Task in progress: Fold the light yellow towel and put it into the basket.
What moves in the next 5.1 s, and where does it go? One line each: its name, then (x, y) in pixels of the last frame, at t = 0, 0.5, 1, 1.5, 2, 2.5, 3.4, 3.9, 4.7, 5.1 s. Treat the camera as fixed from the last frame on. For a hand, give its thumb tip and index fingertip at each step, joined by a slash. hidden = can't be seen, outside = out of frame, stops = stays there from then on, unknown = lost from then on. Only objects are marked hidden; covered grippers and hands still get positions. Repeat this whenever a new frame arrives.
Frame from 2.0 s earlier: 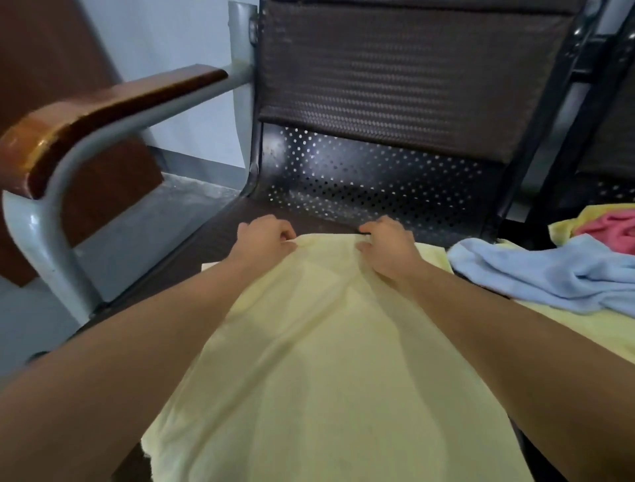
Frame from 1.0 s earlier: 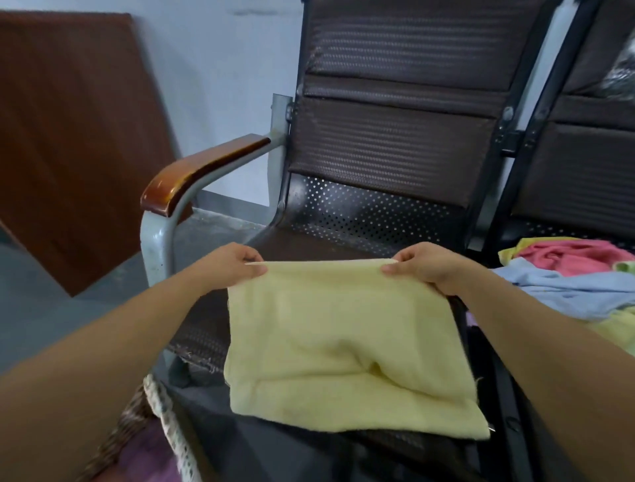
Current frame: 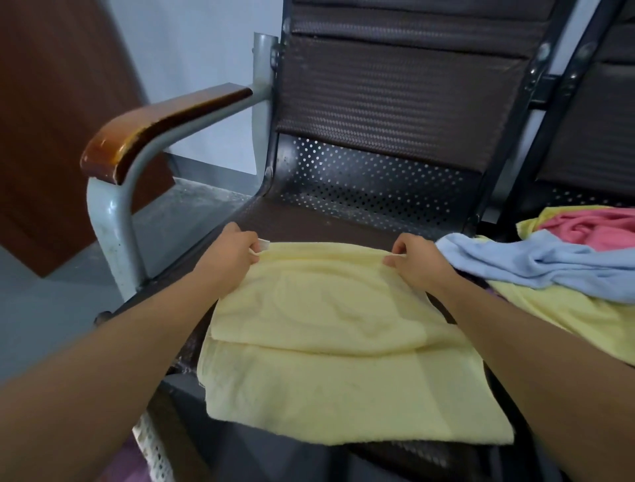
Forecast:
light yellow towel: (342, 340) (373, 262) (443, 380) (392, 432) (340, 328) (355, 330) (375, 332) (324, 345) (385, 337) (372, 318)
left hand: (255, 255)/(255, 252) (222, 85)/(212, 77) (246, 278)/(250, 262) (257, 369)/(249, 376) (282, 273)/(241, 260) (268, 281)/(258, 276) (326, 302)/(308, 318) (278, 287)/(272, 293) (353, 301)/(336, 298) (363, 283)/(357, 272)
right hand: (387, 256)/(396, 257) (521, 94)/(534, 99) (566, 289)/(589, 303) (510, 373)/(508, 370) (402, 290)/(423, 265) (344, 341)/(347, 311) (365, 320)/(362, 307) (315, 301)/(302, 313) (402, 317)/(406, 311) (397, 284)/(383, 297)

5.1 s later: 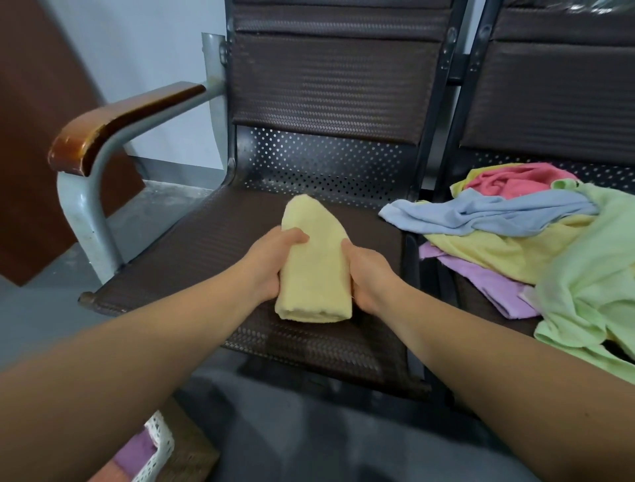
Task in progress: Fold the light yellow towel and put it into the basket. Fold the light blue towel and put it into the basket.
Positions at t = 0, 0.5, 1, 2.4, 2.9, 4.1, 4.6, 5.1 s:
light yellow towel: (315, 263) (103, 277) outside outside hidden hidden hidden hidden
light blue towel: (491, 214) (491, 214) (491, 214) (491, 214) (491, 214) (491, 214) (486, 235) (553, 259)
crumpled yellow towel: (511, 253) (511, 253) (511, 253) (511, 253) (511, 253) (537, 263) (529, 342) (490, 339)
left hand: (309, 240)/(306, 233) (108, 246)/(116, 226) outside outside (358, 228)/(359, 221) (556, 246)/(553, 252) (467, 289)/(443, 254) (613, 269)/(569, 273)
right hand: (342, 241)/(332, 254) (172, 234)/(182, 238) (14, 417)/(35, 416) (7, 365)/(43, 336) (473, 208)/(469, 204) (570, 250)/(562, 269) (631, 329)/(575, 297) (626, 223)/(580, 265)

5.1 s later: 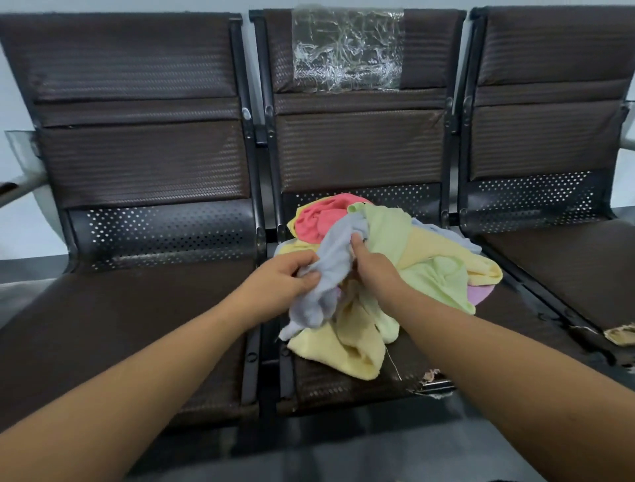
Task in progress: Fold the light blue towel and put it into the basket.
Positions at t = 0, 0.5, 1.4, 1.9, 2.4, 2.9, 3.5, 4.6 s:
light blue towel: (327, 270) (327, 291) (210, 416) (188, 390) (172, 393) (147, 387) (148, 383) (94, 355)
left hand: (320, 275)/(310, 284) (317, 237)/(336, 249) (216, 287)/(248, 304) (175, 304)/(221, 315) (126, 287)/(138, 299) (45, 306)/(70, 299) (15, 306)/(5, 280) outside
right hand: (349, 237)/(342, 271) (307, 266)/(307, 266) (184, 344)/(192, 340) (207, 279)/(201, 285) (193, 260)/(191, 282) (214, 257)/(208, 263) (224, 257)/(196, 260) (198, 175)/(193, 149)

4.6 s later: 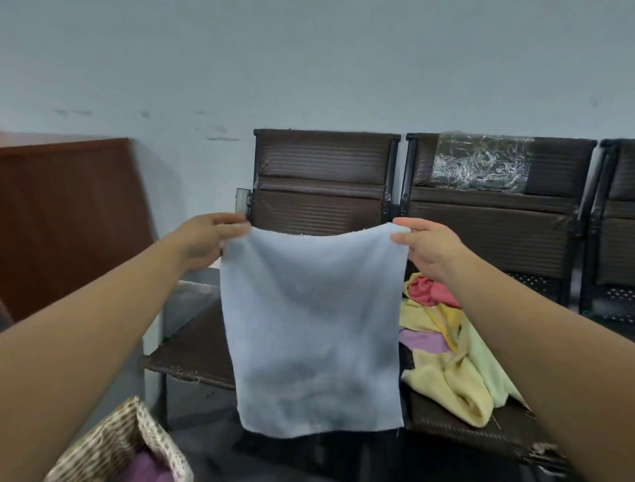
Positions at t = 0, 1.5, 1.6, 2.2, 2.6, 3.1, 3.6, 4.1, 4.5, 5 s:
light blue towel: (316, 328) (299, 310) (302, 332) (307, 366) (303, 359) (303, 359) (303, 359) (303, 359) (305, 345) (300, 338)
left hand: (248, 228)/(248, 221) (233, 321)/(236, 317) (229, 344)/(232, 341) (241, 387)/(235, 388) (259, 337)/(260, 339) (248, 324)/(233, 319) (283, 363)/(279, 360) (293, 425)/(288, 360) (293, 394)/(293, 370) (284, 357)/(283, 349)
right hand: (392, 240)/(393, 226) (374, 317)/(373, 316) (378, 338)/(376, 340) (388, 392)/(383, 390) (317, 339)/(324, 328) (298, 351)/(299, 338) (298, 367)/(304, 357) (317, 410)/(312, 382) (321, 361)/(323, 369) (309, 344)/(317, 357)

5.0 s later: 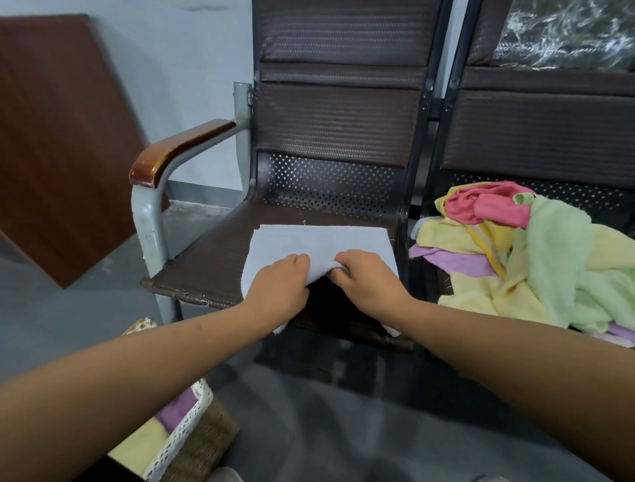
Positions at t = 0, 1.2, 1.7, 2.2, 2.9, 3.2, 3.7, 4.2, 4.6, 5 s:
light blue towel: (319, 260) (320, 295) (317, 274) (317, 274) (337, 275) (338, 274) (331, 273) (317, 273) (339, 274) (342, 275)
left hand: (301, 281)/(300, 272) (235, 270)/(231, 281) (262, 235)/(237, 229) (263, 270)/(244, 266) (319, 243)/(314, 252) (297, 268)/(289, 266) (298, 270)/(290, 275) (313, 237)/(307, 242) (307, 259)/(302, 266) (331, 257)/(324, 266)
right hand: (332, 267)/(342, 282) (401, 269)/(411, 277) (377, 240)/(389, 233) (317, 283)/(318, 266) (339, 245)/(337, 265) (333, 275)/(327, 273) (330, 280)/(321, 266) (340, 234)/(330, 256) (351, 262)/(358, 264) (351, 264)/(354, 268)

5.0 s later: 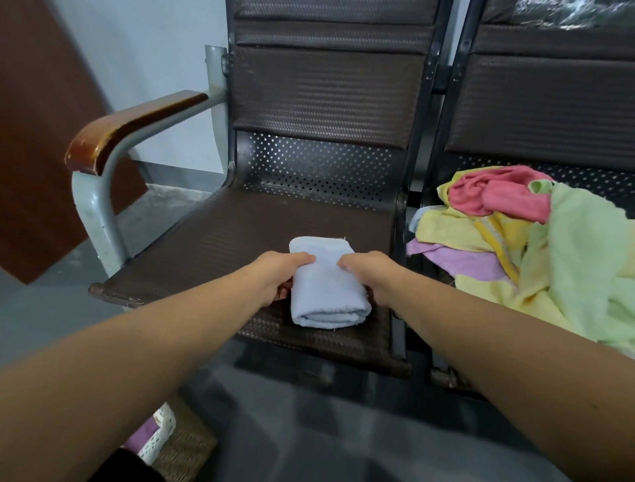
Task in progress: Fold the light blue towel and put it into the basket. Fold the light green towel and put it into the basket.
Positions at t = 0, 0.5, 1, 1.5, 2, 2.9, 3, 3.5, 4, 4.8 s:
light blue towel: (327, 282) (229, 241) outside outside outside outside outside hidden hidden hidden
light green towel: (585, 253) (585, 253) (585, 253) (585, 253) (585, 253) (585, 253) (585, 253) (585, 253) (582, 263) (623, 250)
left hand: (315, 258)/(307, 268) (227, 219)/(241, 220) outside outside outside outside outside (333, 219)/(328, 217) (511, 281)/(478, 230) (545, 218)/(524, 244)
right hand: (340, 266)/(343, 269) (272, 225)/(271, 234) (5, 303)/(32, 293) outside outside/(31, 481) (8, 410)/(36, 381) (22, 359)/(52, 336) (402, 217)/(412, 217) (516, 205)/(522, 186) outside

